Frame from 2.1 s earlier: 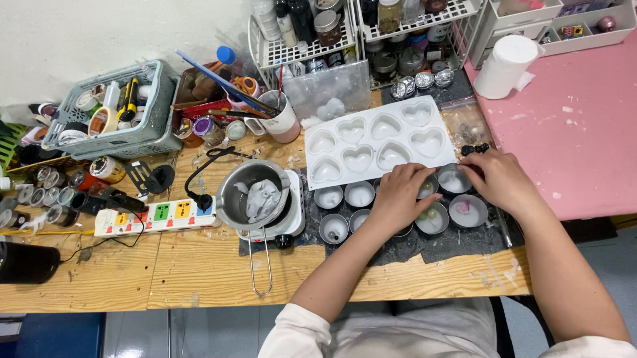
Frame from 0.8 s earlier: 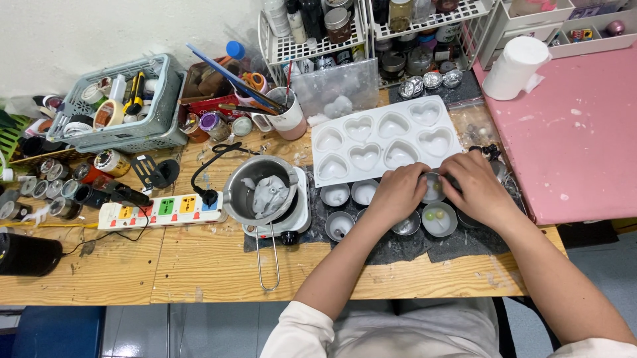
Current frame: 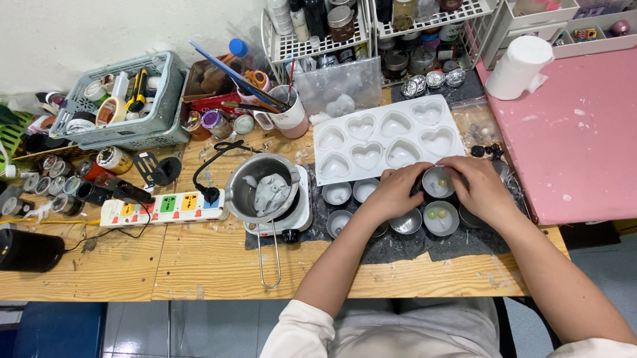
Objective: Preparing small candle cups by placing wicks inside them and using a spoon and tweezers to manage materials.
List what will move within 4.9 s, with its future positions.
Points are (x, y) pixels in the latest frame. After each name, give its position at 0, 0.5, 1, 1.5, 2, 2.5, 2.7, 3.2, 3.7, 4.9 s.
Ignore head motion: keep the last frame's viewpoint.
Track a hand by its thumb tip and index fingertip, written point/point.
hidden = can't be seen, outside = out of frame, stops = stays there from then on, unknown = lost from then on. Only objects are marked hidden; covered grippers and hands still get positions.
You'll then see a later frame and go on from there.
small metal candle cup: (438, 182) (439, 185) (440, 181) (440, 183) (441, 179) (444, 179) (444, 179) (480, 160) (485, 162) (434, 179)
left hand: (423, 198)/(431, 166) (421, 201)/(431, 168) (428, 201)/(429, 168) (427, 197)/(430, 168) (423, 197)/(432, 177) (425, 197)/(431, 182) (423, 196)/(429, 183) (422, 196)/(425, 171) (421, 195)/(432, 190) (410, 170)/(432, 162)
right hand: (449, 175)/(441, 164) (431, 204)/(435, 163) (429, 192)/(441, 164) (428, 199)/(436, 157) (430, 185)/(434, 160) (434, 178)/(437, 162) (435, 176)/(438, 162) (481, 152)/(480, 139) (468, 160)/(481, 145) (425, 200)/(428, 168)

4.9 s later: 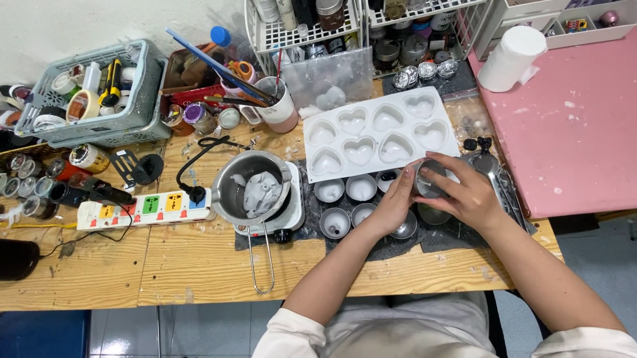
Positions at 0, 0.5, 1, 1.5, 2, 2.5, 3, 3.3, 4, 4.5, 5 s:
small metal candle cup: (430, 179) (432, 180) (421, 172) (425, 185) (412, 170) (424, 174) (432, 177) stops
small metal candle cup: (433, 212) (433, 212) (433, 212) (433, 212) (433, 212) (433, 212) (433, 212) (433, 212) (447, 210) (447, 211) (441, 213)
yellow-green bead: hidden (431, 178) (423, 179) (437, 185) (448, 172) (459, 160) (470, 148) (470, 148) hidden hidden hidden
left hand: (405, 169)/(427, 160) (411, 173)/(428, 160) (411, 170)/(425, 151) (437, 210)/(431, 156) (419, 191)/(411, 146) (426, 197)/(427, 151) (431, 190)/(434, 163) (422, 199)/(434, 168) (427, 228)/(430, 169) (436, 231)/(424, 164) (442, 266)/(440, 251)
right hand: (421, 201)/(425, 169) (419, 200)/(441, 178) (428, 196)/(431, 175) (440, 188)/(437, 174) (461, 167)/(472, 149) (467, 164)/(476, 164) (464, 163)/(471, 159) (448, 192)/(455, 175) (439, 221)/(451, 188) (438, 222)/(448, 202) (437, 231)/(440, 222)

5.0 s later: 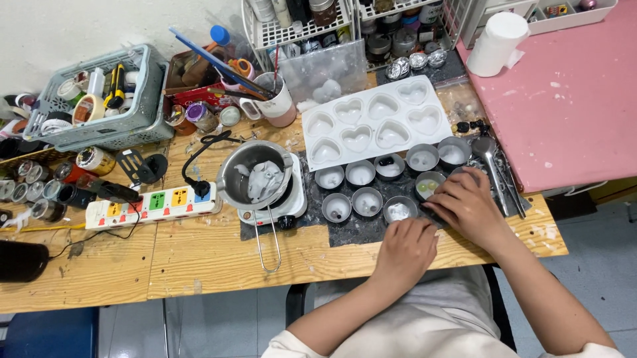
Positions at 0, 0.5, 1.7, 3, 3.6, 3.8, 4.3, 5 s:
small metal candle cup: (430, 186) (431, 187) (431, 184) (438, 154) (408, 170) (417, 180) (411, 175) (404, 170)
yellow-green bead: (431, 186) hidden hidden (433, 147) (424, 161) (420, 166) (413, 177) (428, 162)
light green bead: (423, 188) (424, 190) hidden (426, 152) (415, 167) (411, 171) (403, 182) hidden
left hand: (435, 242)/(433, 227) (433, 241)/(429, 210) (440, 239)/(423, 207) (421, 175)/(406, 126) (415, 193)/(405, 149) (416, 194)/(412, 159) (417, 192)/(405, 158) (406, 186)/(398, 153)
right hand: (429, 208)/(431, 200) (430, 205)/(435, 199) (438, 188)/(438, 184) (450, 175)/(445, 167) (418, 171)/(424, 138) (411, 178)/(412, 154) (419, 171)/(415, 156) (429, 172)/(432, 159)

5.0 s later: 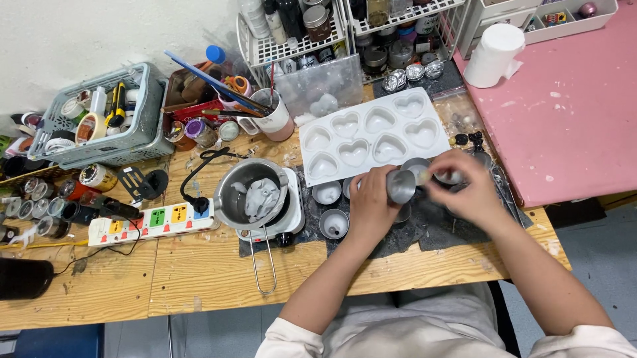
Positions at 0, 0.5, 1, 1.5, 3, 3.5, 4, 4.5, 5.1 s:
small metal candle cup: (401, 186) (398, 179) (403, 182) (412, 190) (415, 191) (430, 206) stops
small metal candle cup: (462, 201) (462, 201) (462, 201) (462, 201) (462, 201) (462, 201) (463, 199) (467, 201) (472, 193)
left hand: (404, 201)/(395, 168) (403, 199)/(391, 162) (403, 200)/(396, 163) (407, 204)/(404, 170) (420, 210)/(408, 169) (432, 226)/(424, 178) (435, 220)/(429, 183) (447, 241)/(447, 223) (455, 242)/(452, 212)
right hand: (426, 187)/(429, 174) (472, 154)/(473, 145) (416, 173)/(423, 148) (405, 197)/(402, 177) (465, 149)/(472, 138) (468, 186)/(471, 165) (456, 218)/(471, 181) (456, 219)/(463, 196) (472, 200)/(479, 196)

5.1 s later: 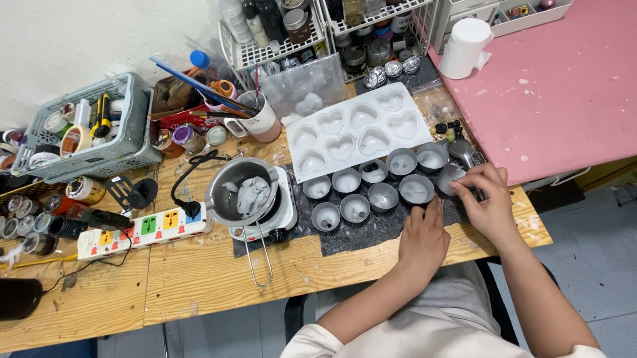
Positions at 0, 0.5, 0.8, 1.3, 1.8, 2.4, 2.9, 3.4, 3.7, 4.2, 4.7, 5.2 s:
small metal candle cup: (452, 181) (464, 171) (502, 149) (458, 184) (422, 190) (441, 218) (441, 219) (441, 219) (441, 218) (442, 219) (443, 218) (432, 199)
metal spoon: (467, 157) (467, 157) (467, 157) (467, 157) (467, 157) (468, 162) (484, 129) (495, 124) (495, 124) (495, 124) (485, 121) (492, 124)
metal tweezers: (490, 191) (490, 191) (490, 191) (490, 191) (490, 191) (490, 191) (490, 191) (495, 183) (493, 186) (492, 153) (486, 130) (477, 122)
pink bead: hidden hidden hidden (450, 182) (412, 186) hidden hidden hidden hidden hidden hidden (420, 196)
left hand: (440, 230)/(435, 201) (439, 234)/(435, 204) (439, 232)/(432, 205) (445, 237)/(435, 213) (437, 212)/(422, 164) (446, 242)/(441, 199) (447, 244)/(441, 201) (446, 241)/(438, 200) (446, 240)/(439, 199) (445, 241)/(439, 200) (447, 241)/(441, 200) (440, 220)/(432, 180)
right hand: (453, 188)/(459, 184) (474, 171)/(474, 173) (515, 161)/(515, 168) (462, 207)/(460, 198) (464, 199)/(465, 184) (470, 172)/(479, 169) (488, 134)/(495, 135) (485, 197)/(493, 181) (484, 195)/(493, 184) (501, 154)/(501, 147) (486, 140)/(493, 134) (478, 153)/(483, 151)

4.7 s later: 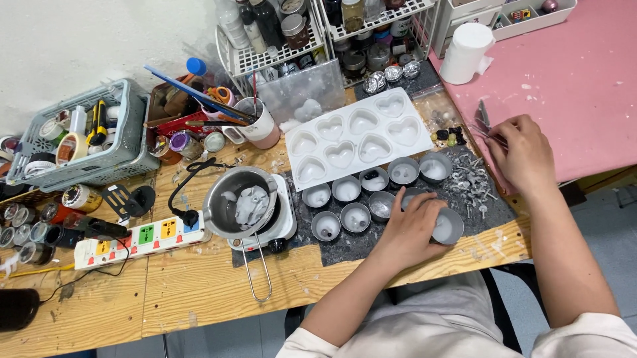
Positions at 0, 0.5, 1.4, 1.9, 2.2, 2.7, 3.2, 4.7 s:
small metal candle cup: (446, 226) (435, 207) (421, 191) (414, 187) (410, 185) (411, 185) (411, 185) (420, 188)
pink bead: hidden (422, 203) (425, 191) (427, 184) (501, 150) (457, 151) (439, 141) (438, 141)
left hand: (450, 248)/(443, 206) (443, 227)/(434, 187) (421, 209)/(419, 169) (421, 206)/(406, 166) (422, 203)/(404, 164) (421, 204)/(408, 164) (422, 203)/(408, 164) (436, 207)/(415, 163)
right hand: (488, 144)/(496, 137) (481, 159)/(486, 156) (418, 188)/(419, 177) (425, 191)/(431, 177) (496, 156)/(511, 150) (458, 157)/(462, 149) (448, 146)/(449, 134) (453, 135)/(453, 122)

